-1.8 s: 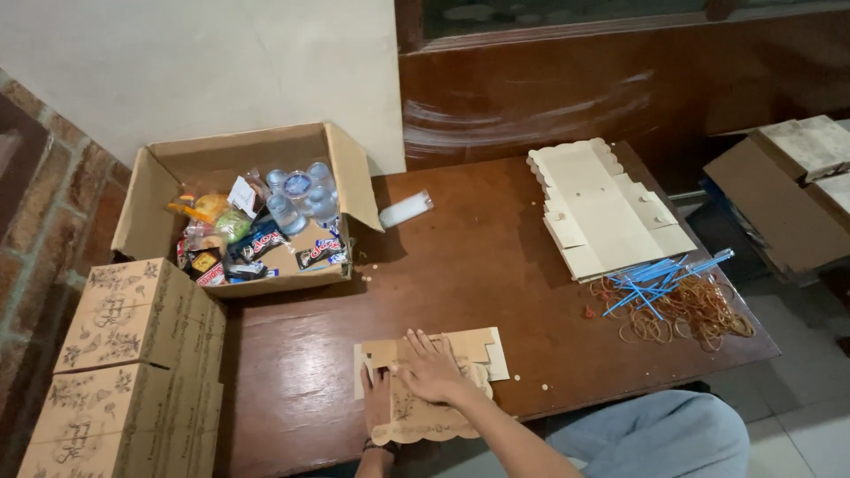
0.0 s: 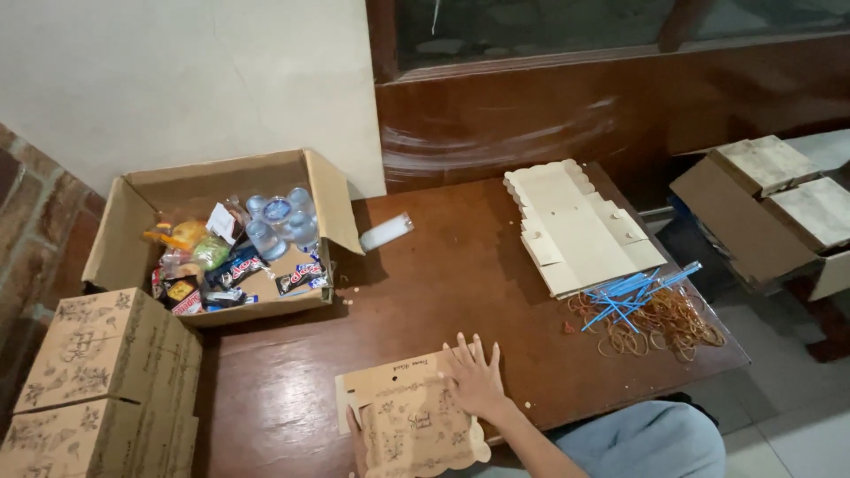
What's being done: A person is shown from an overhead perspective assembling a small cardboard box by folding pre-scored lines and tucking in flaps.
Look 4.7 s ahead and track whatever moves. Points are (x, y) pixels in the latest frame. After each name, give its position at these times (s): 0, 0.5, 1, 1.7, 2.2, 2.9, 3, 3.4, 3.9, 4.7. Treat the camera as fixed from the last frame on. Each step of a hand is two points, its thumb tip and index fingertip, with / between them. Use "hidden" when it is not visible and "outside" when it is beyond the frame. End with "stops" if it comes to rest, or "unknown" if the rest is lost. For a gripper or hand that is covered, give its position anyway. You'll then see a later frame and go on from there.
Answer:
small scalloped-lid kraft cardboard box: (414, 412) (410, 410) (413, 417) (413, 380) (412, 378) (412, 378) (412, 378) (411, 378) (413, 374) (413, 349)
right hand: (444, 374)/(445, 343) (455, 371)/(458, 344) (415, 469)/(403, 436) (427, 319)/(420, 324) (430, 364)/(424, 358) (403, 394)/(410, 353) (413, 378)/(421, 341) (418, 355)/(434, 325) (354, 361)/(367, 335) (492, 423)/(497, 389)

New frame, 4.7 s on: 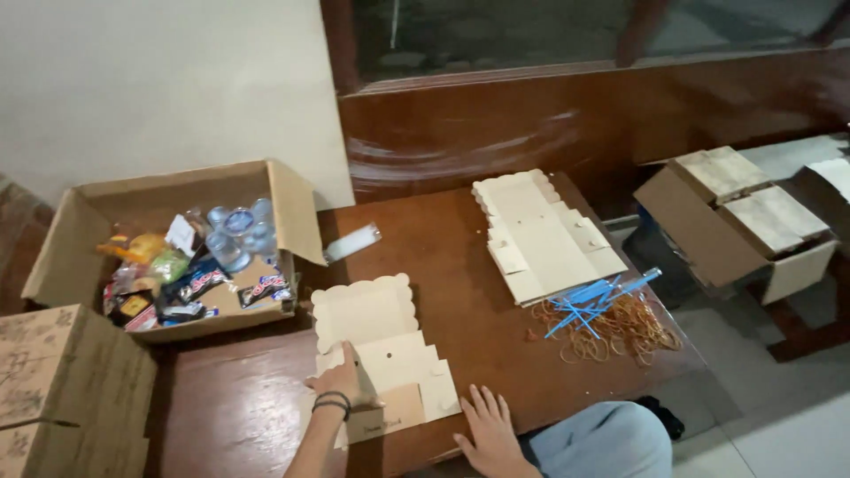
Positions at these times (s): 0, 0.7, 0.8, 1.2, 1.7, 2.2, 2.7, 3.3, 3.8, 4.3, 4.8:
left hand: (383, 400)/(342, 340) (394, 433)/(371, 403) (382, 433)/(369, 407) (397, 446)/(388, 444) (441, 415)/(430, 421) (425, 412)/(419, 433) (432, 408)/(423, 430) (433, 404)/(424, 425) (428, 407)/(427, 422) (434, 403)/(431, 414) (429, 405)/(432, 415)
right hand: (457, 435)/(463, 400) (467, 385)/(470, 362) (468, 381)/(470, 366) (454, 402)/(472, 413) (461, 393)/(469, 388) (450, 394)/(458, 409) (438, 406)/(443, 417) stops

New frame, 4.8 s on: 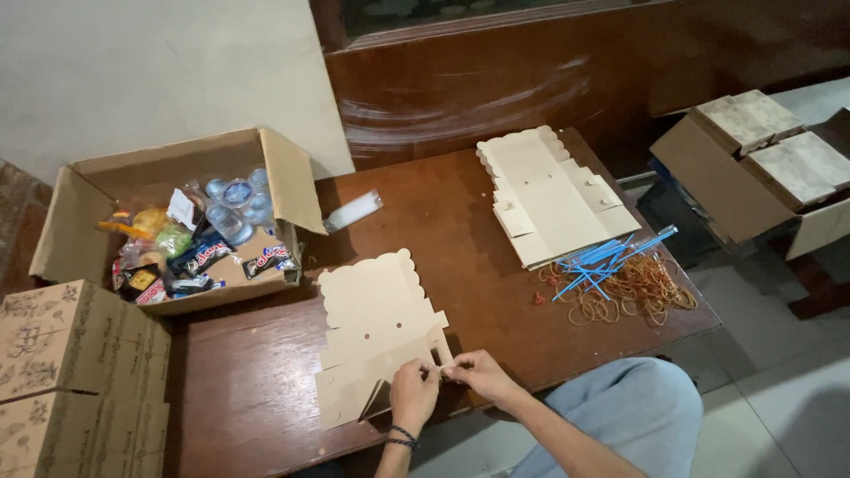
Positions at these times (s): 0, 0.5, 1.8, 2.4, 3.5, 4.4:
small scalloped-lid kraft cardboard box: (381, 339) (382, 338) (383, 338) (382, 330) (400, 320) (407, 309)
left hand: (433, 370)/(436, 380) (433, 367)/(436, 369) (426, 373)/(424, 367) (347, 404)/(341, 372) (378, 387)/(386, 389) (386, 381)/(386, 394)
right hand: (443, 369)/(450, 381) (442, 367)/(452, 379) (447, 361)/(458, 372) (365, 414)/(360, 401) (401, 402)/(377, 366) (403, 396)/(402, 393)

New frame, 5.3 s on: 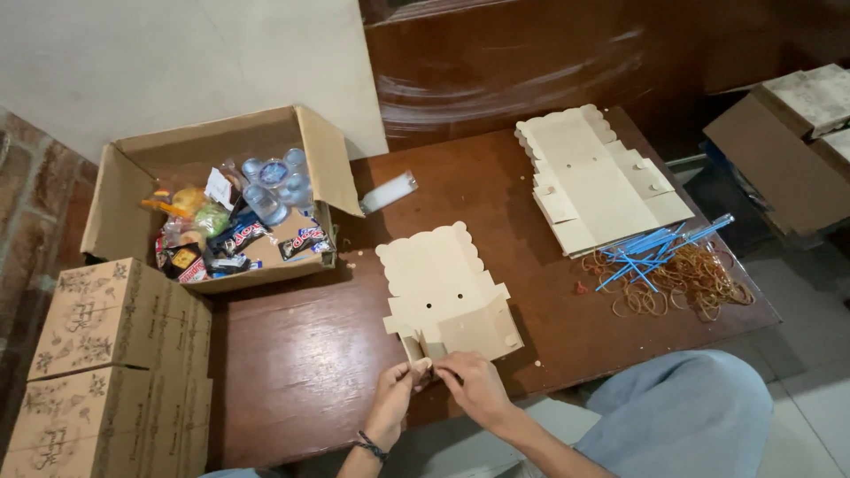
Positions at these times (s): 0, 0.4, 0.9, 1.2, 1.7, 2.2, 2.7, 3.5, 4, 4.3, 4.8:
small scalloped-lid kraft cardboard box: (445, 300) (445, 300) (448, 300) (447, 301) (437, 317) (440, 317) (436, 315) (431, 318) (426, 327) stops
left hand: (426, 360)/(431, 371) (425, 359)/(425, 377) (422, 361)/(426, 375) (424, 364)/(431, 374) (423, 372)/(411, 391) (424, 383)/(403, 396) (423, 385)/(416, 396) (414, 383)/(406, 399) (373, 336)/(362, 349) (373, 324)/(369, 325) (387, 319)/(393, 323)
right hand: (438, 371)/(431, 366) (436, 374)/(431, 366) (438, 373)/(434, 358) (437, 378)/(426, 365) (439, 400)/(428, 396) (478, 336)/(510, 303) (492, 332)/(506, 299) (487, 344)/(471, 321) (478, 349)/(465, 324) stops

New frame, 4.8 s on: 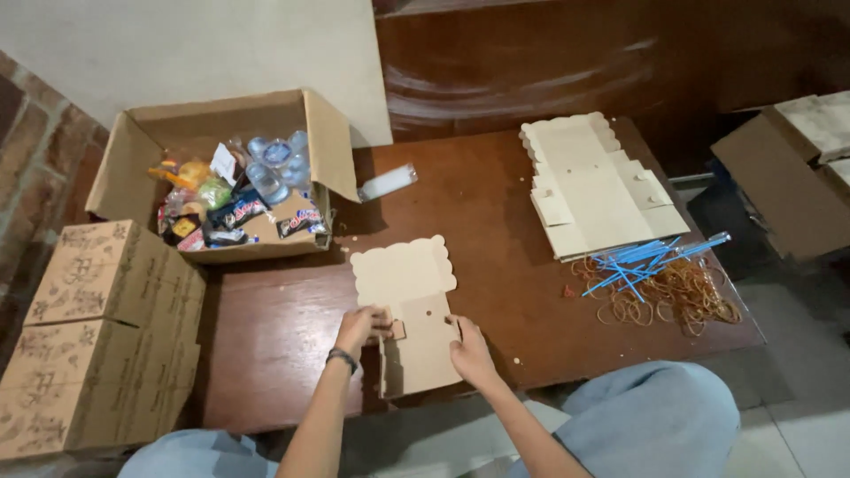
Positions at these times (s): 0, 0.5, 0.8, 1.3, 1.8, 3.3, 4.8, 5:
left hand: (375, 309)/(381, 314) (363, 294)/(362, 297) (367, 282)/(361, 285) (370, 305)/(361, 310) (444, 326)/(436, 328) (452, 324)/(453, 343) (455, 327)/(462, 336) (452, 327)/(460, 335)
right hand: (457, 346)/(447, 319) (457, 350)/(438, 329) (459, 343)/(463, 310) (458, 342)/(452, 313) (446, 332)/(441, 318) (471, 336)/(461, 343) (466, 321)/(465, 345) (464, 324)/(460, 342)

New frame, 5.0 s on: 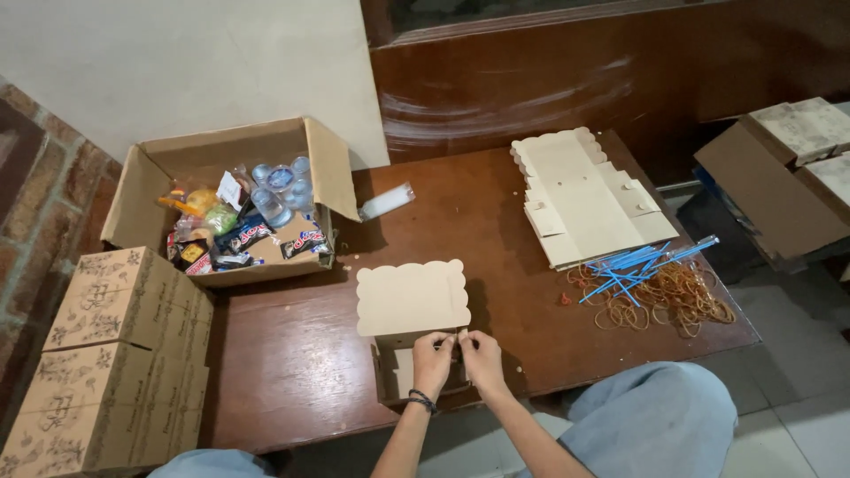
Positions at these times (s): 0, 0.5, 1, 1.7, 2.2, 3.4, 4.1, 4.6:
left hand: (451, 335)/(460, 343) (447, 343)/(453, 345) (410, 352)/(417, 343) (378, 364)/(372, 366) (362, 356)/(368, 371) (373, 355)/(375, 367) (372, 354)/(379, 361) (374, 355)/(381, 363)
right hand: (462, 331)/(459, 350) (446, 340)/(455, 352) (456, 331)/(468, 343) (372, 342)/(375, 344) (383, 350)/(381, 363) (382, 351)/(379, 361) stops

